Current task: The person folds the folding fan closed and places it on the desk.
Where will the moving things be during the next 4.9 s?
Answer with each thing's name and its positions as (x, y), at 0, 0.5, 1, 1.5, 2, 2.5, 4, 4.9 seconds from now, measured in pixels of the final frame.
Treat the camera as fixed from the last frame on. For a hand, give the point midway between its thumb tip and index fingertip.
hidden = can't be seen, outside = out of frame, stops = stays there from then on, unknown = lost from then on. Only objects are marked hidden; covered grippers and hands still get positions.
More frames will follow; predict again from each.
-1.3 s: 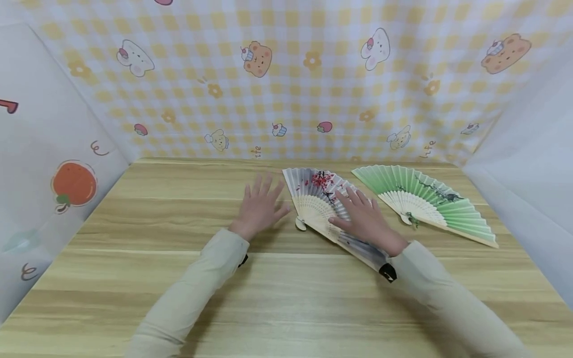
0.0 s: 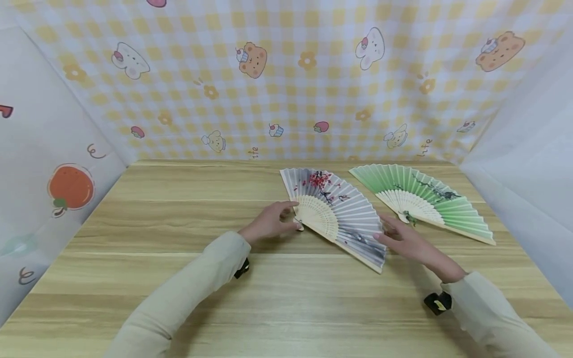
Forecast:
grey folding fan with red blossoms: (328, 208) (328, 208) (328, 208) (328, 207) (328, 207) (328, 206) (324, 204) (315, 204)
left hand: (296, 216) (297, 220) (296, 222) (297, 222) (296, 224) (296, 224) (294, 226) (288, 233)
right hand: (376, 224) (383, 227) (389, 228) (389, 227) (387, 230) (387, 230) (380, 237) (369, 235)

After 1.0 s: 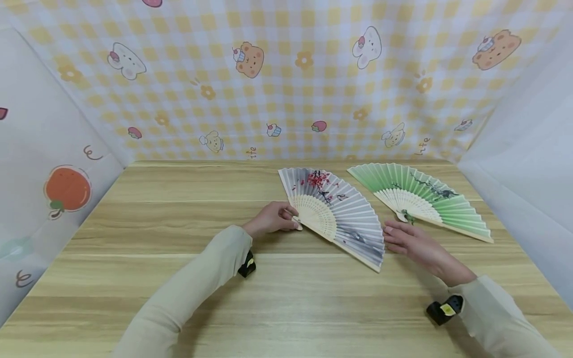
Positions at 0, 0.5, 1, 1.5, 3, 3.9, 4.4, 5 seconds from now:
grey folding fan with red blossoms: (326, 208) (326, 206) (326, 207) (326, 205) (322, 204) (313, 203) (304, 205) (295, 205)
left hand: (295, 222) (295, 222) (294, 224) (295, 223) (292, 226) (286, 233) (280, 237) (274, 239)
right hand: (388, 227) (387, 226) (386, 229) (385, 229) (378, 236) (368, 234) (361, 229) (353, 223)

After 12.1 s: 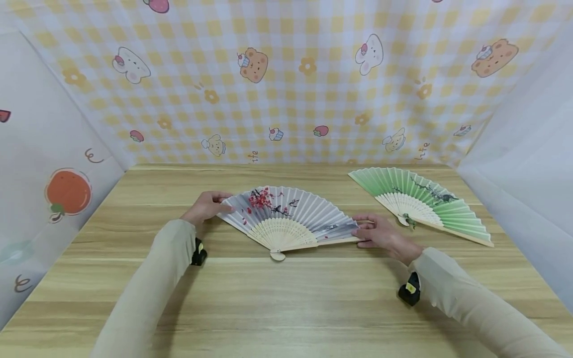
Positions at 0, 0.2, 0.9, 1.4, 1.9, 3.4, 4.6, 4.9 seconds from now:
grey folding fan with red blossoms: (286, 218) (286, 217) (285, 217) (286, 216) (286, 214) (289, 212) (291, 193) (288, 187)
left hand: (228, 203) (227, 202) (227, 205) (224, 206) (222, 205) (220, 210) (214, 199) (211, 195)
right hand: (351, 227) (352, 226) (353, 225) (356, 223) (357, 223) (359, 221) (365, 204) (363, 200)

